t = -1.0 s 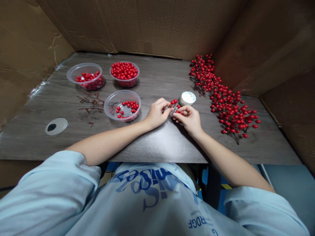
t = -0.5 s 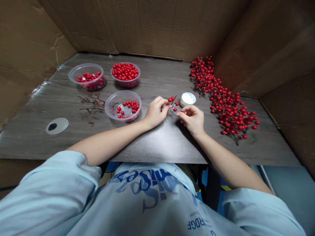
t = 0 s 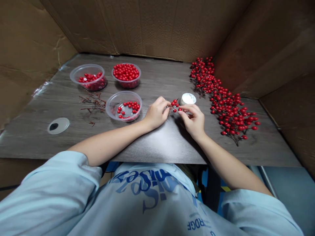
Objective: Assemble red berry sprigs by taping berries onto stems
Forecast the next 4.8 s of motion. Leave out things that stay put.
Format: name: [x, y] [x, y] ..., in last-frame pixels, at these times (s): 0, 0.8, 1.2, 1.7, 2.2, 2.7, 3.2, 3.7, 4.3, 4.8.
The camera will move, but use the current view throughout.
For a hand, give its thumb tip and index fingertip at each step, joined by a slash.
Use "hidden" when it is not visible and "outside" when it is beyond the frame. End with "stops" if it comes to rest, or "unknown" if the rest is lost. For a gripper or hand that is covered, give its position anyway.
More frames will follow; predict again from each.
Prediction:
red berry sprig: [175, 106] [175, 109] [175, 110] [176, 110] [177, 108] [181, 113] [197, 100] [201, 96] [197, 99] [195, 99]
left hand: [169, 108]/[171, 107] [170, 109]/[172, 110] [170, 110]/[172, 111] [171, 111]/[172, 111] [171, 110]/[173, 109] [176, 114]/[178, 114] [180, 100]/[183, 99] [192, 89]/[193, 89] [192, 92]/[192, 94] [191, 94]/[191, 96]
right hand: [179, 111]/[178, 108] [177, 113]/[176, 112] [176, 113]/[175, 113] [177, 113]/[176, 113] [176, 113]/[178, 110] [188, 108]/[186, 107] [204, 98]/[203, 101] [203, 99]/[204, 101] [204, 99]/[202, 100] [202, 99]/[200, 101]

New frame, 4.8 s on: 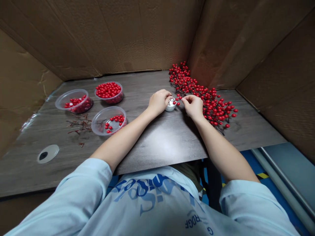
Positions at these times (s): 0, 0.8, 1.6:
left hand: [171, 97]/[171, 98] [169, 93]/[170, 95] [167, 97]/[167, 91]
right hand: [182, 99]/[181, 101] [183, 98]/[182, 99] [188, 93]/[188, 98]

